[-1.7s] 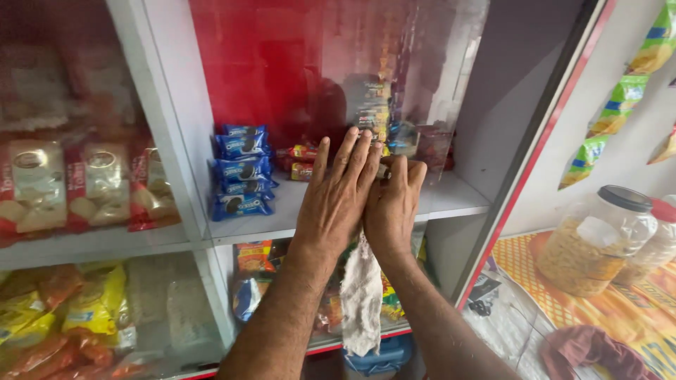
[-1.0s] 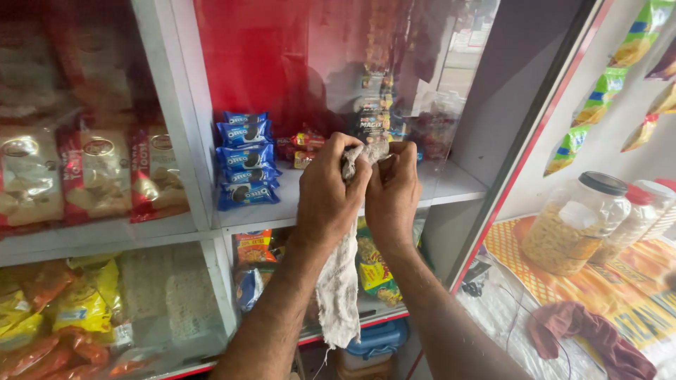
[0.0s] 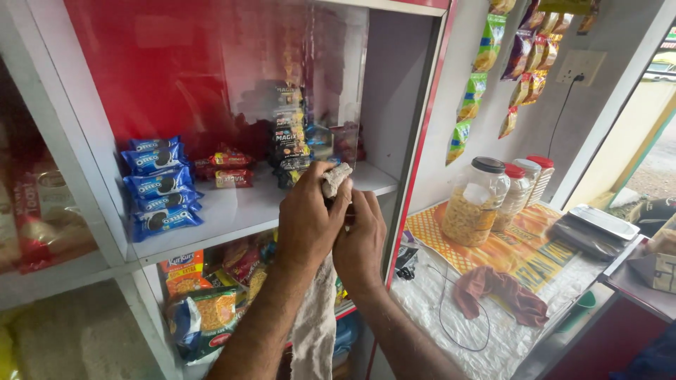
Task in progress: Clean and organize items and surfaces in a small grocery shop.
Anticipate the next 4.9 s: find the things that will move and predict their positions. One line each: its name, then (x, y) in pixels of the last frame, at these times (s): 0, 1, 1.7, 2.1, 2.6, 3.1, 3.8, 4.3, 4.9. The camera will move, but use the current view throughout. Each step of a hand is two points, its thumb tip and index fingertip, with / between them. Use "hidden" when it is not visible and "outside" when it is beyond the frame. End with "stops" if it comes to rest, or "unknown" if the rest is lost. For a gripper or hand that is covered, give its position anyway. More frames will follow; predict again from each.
off-white cleaning rag: (318, 290) (326, 288) (326, 274) (333, 280) (345, 275) (369, 270) (362, 271) (344, 277) (348, 286)
sliding glass cabinet door: (243, 190) (243, 190) (243, 190) (243, 190) (243, 190) (265, 201) (247, 210) (260, 208) (283, 208)
left hand: (348, 179)/(333, 168) (332, 180)/(328, 172) (333, 187)/(344, 152) (324, 195)/(340, 150) (318, 202)/(347, 153) (330, 201)/(361, 162) (338, 195)/(365, 157) (329, 200)/(351, 162) (336, 202)/(371, 162)
right hand: (341, 206)/(342, 191) (333, 196)/(336, 195) (350, 194)/(362, 175) (347, 189)/(358, 174) (356, 183)/(368, 164) (377, 177)/(380, 168) (372, 179)/(381, 172) (355, 188)/(369, 172) (367, 187)/(378, 174)

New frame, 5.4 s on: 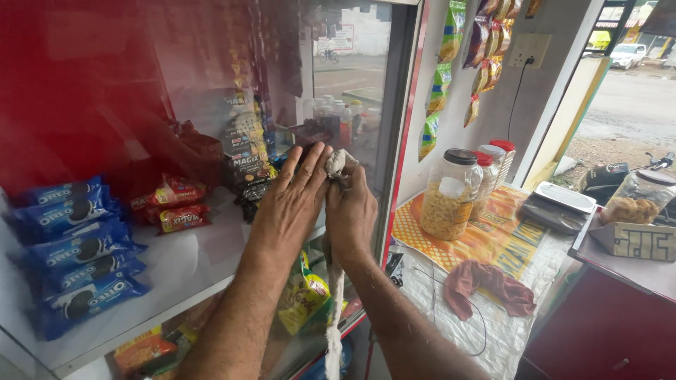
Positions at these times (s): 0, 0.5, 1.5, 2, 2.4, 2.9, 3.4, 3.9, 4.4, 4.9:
off-white cleaning rag: (335, 277) (342, 257) (342, 257) (343, 255) (317, 236) (331, 230) (342, 225) (333, 227) (308, 196) (343, 155)
left hand: (306, 197)/(324, 160) (311, 185)/(312, 138) (319, 167)/(333, 113) (320, 170)/(332, 116) (295, 117)/(292, 104) (297, 105)/(309, 75) (299, 98)/(325, 45) (299, 98)/(301, 37) (282, 77)/outside (335, 94)/(307, 3)
right hand: (334, 183)/(343, 168) (338, 167)/(333, 146) (328, 161)/(345, 130) (327, 162)/(342, 126) (298, 156)/(297, 124) (272, 172)/(289, 101) (280, 164)/(296, 90) (271, 171)/(292, 95) (250, 137)/(262, 66) (308, 55)/outside

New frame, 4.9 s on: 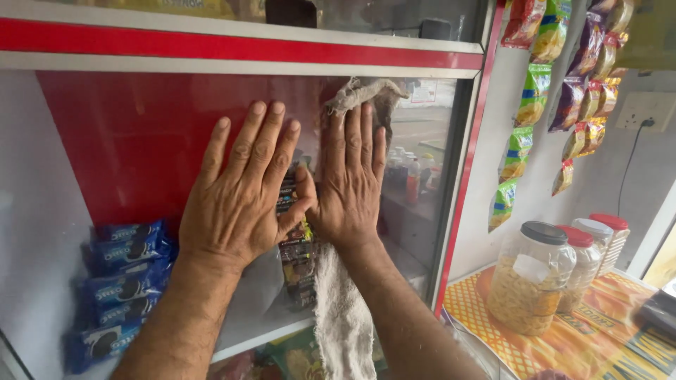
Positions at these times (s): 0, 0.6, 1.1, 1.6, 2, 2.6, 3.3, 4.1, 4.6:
off-white cleaning rag: (336, 264) (346, 290) (336, 328) (351, 314) (371, 303) (341, 293) (341, 313) (345, 347) (331, 321)
left hand: (319, 203)/(291, 123) (279, 206)/(266, 158) (291, 203)/(275, 154) (290, 206)/(277, 151) (291, 205)/(278, 159) (291, 203)/(279, 154) (282, 206)/(273, 155) (312, 244)/(321, 204) (303, 251)/(311, 209)
right hand: (300, 165)/(341, 110) (283, 229)/(304, 160) (311, 249)/(336, 202) (321, 227)/(369, 171) (332, 232)/(321, 190) (309, 202)/(351, 149) (317, 227)/(358, 174) (356, 248)/(400, 218) (321, 229)/(362, 185)

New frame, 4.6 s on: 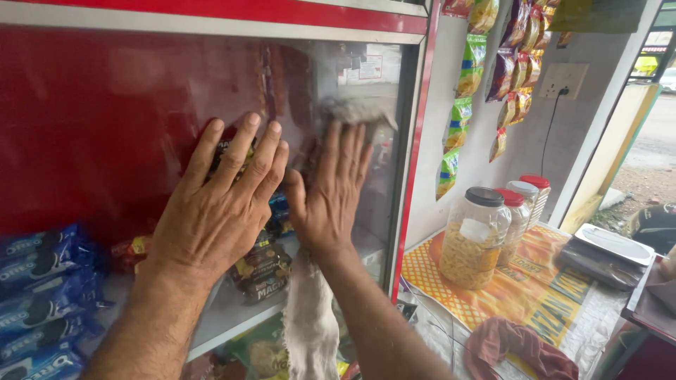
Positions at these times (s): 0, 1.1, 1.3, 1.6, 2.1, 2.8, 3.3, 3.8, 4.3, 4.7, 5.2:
off-white cleaning rag: (307, 269) (291, 319) (286, 289) (280, 313) (270, 321) (265, 304) (274, 306) (270, 310) (267, 300) (259, 309) (249, 310)
left hand: (272, 194)/(281, 145) (257, 192)/(270, 145) (253, 188)/(267, 143) (253, 191)/(263, 149) (265, 202)/(263, 144) (254, 198)/(265, 153) (264, 203)/(286, 174) (264, 203)/(281, 159) (252, 199)/(268, 160) (244, 196)/(266, 160) (238, 201)/(258, 160)
right hand: (293, 170)/(341, 120) (275, 227)/(334, 191) (268, 190)/(321, 147) (268, 225)/(311, 181) (246, 237)/(293, 190) (258, 217)/(261, 182) (255, 220)/(274, 183) (259, 225)/(272, 186) (264, 216)/(266, 181) (248, 214)/(262, 181) (242, 217)/(251, 182)

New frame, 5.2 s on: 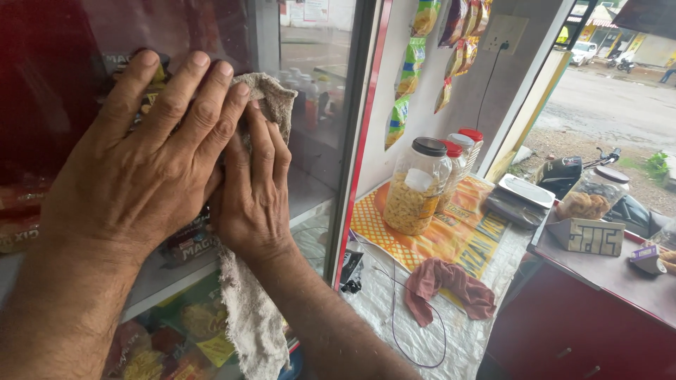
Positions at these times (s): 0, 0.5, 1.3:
left hand: (215, 139)/(237, 84) (230, 143)/(243, 85) (233, 124)/(210, 37)
right hand: (220, 160)/(228, 114) (229, 168)/(237, 117) (240, 162)/(258, 106)

